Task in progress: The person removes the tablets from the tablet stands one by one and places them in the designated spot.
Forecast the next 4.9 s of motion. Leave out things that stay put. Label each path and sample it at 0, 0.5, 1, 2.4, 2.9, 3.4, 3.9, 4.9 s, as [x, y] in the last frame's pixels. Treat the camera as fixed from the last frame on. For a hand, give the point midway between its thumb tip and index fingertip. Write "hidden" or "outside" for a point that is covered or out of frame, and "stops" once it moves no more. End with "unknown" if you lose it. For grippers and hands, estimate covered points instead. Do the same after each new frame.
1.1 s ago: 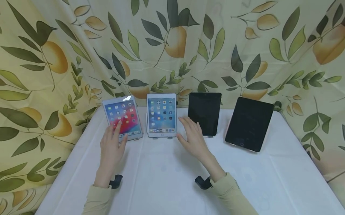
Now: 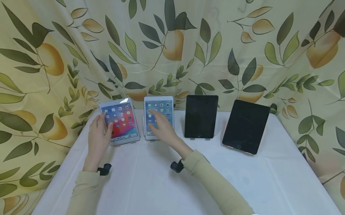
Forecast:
left hand: [115, 118] [110, 114] [105, 110] [106, 108] [106, 107] [105, 109] [104, 110] [102, 115]
right hand: [155, 117] [144, 112] [141, 106] [137, 103] [138, 102] [137, 103] [137, 104] [140, 108]

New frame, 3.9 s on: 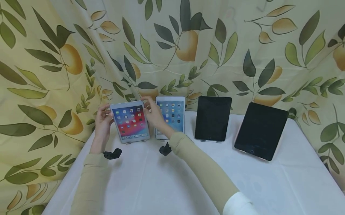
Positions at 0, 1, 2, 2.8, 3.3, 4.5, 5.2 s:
white tablet with red wallpaper: [130, 122] [130, 126] [131, 144] [133, 157] [134, 158] [138, 164] [139, 167]
left hand: [118, 109] [116, 113] [115, 127] [120, 137] [121, 139] [126, 143] [126, 147]
right hand: [149, 104] [152, 108] [154, 122] [155, 132] [155, 133] [157, 140] [157, 144]

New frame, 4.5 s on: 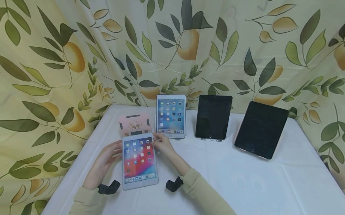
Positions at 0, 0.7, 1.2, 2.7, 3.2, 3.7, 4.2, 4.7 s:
left hand: [127, 141] [127, 144] [129, 147] [138, 143] [145, 138] [151, 130] [157, 123] [161, 115]
right hand: [158, 138] [158, 142] [159, 144] [168, 145] [177, 136] [181, 125] [183, 118] [187, 110]

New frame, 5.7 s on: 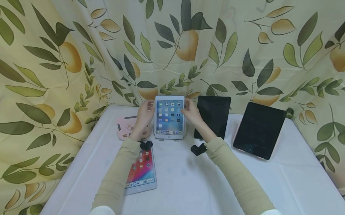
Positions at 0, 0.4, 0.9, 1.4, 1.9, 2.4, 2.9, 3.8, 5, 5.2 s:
white tablet with blue wallpaper: [170, 117] [170, 117] [170, 117] [170, 117] [170, 118] [170, 119] [170, 125] [173, 151] [176, 161] [175, 162]
left hand: [160, 104] [160, 101] [161, 100] [161, 100] [161, 100] [161, 102] [159, 107] [161, 129] [165, 137] [165, 138]
right hand: [189, 104] [190, 101] [190, 100] [190, 100] [191, 101] [193, 102] [194, 108] [198, 130] [197, 139] [197, 140]

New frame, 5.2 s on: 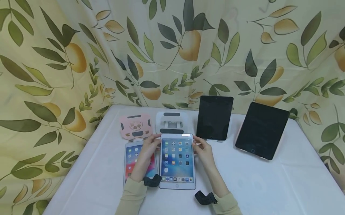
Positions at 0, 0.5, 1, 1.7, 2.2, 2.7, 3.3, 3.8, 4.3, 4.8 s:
left hand: [167, 137] [167, 138] [168, 139] [169, 140] [173, 139] [189, 133] [199, 120] [203, 109] [206, 102] [206, 103]
right hand: [198, 140] [198, 142] [197, 143] [197, 143] [198, 144] [217, 134] [235, 119] [240, 107] [240, 104] [238, 105]

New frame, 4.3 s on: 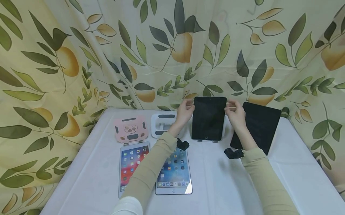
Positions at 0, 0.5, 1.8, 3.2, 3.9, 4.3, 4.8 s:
black tablet: [209, 118] [209, 118] [211, 120] [216, 151] [215, 165] [214, 165] [212, 168]
left hand: [200, 103] [200, 104] [202, 107] [204, 132] [204, 143] [203, 144] [202, 147]
right hand: [233, 104] [232, 105] [236, 108] [242, 135] [240, 146] [237, 146] [235, 147]

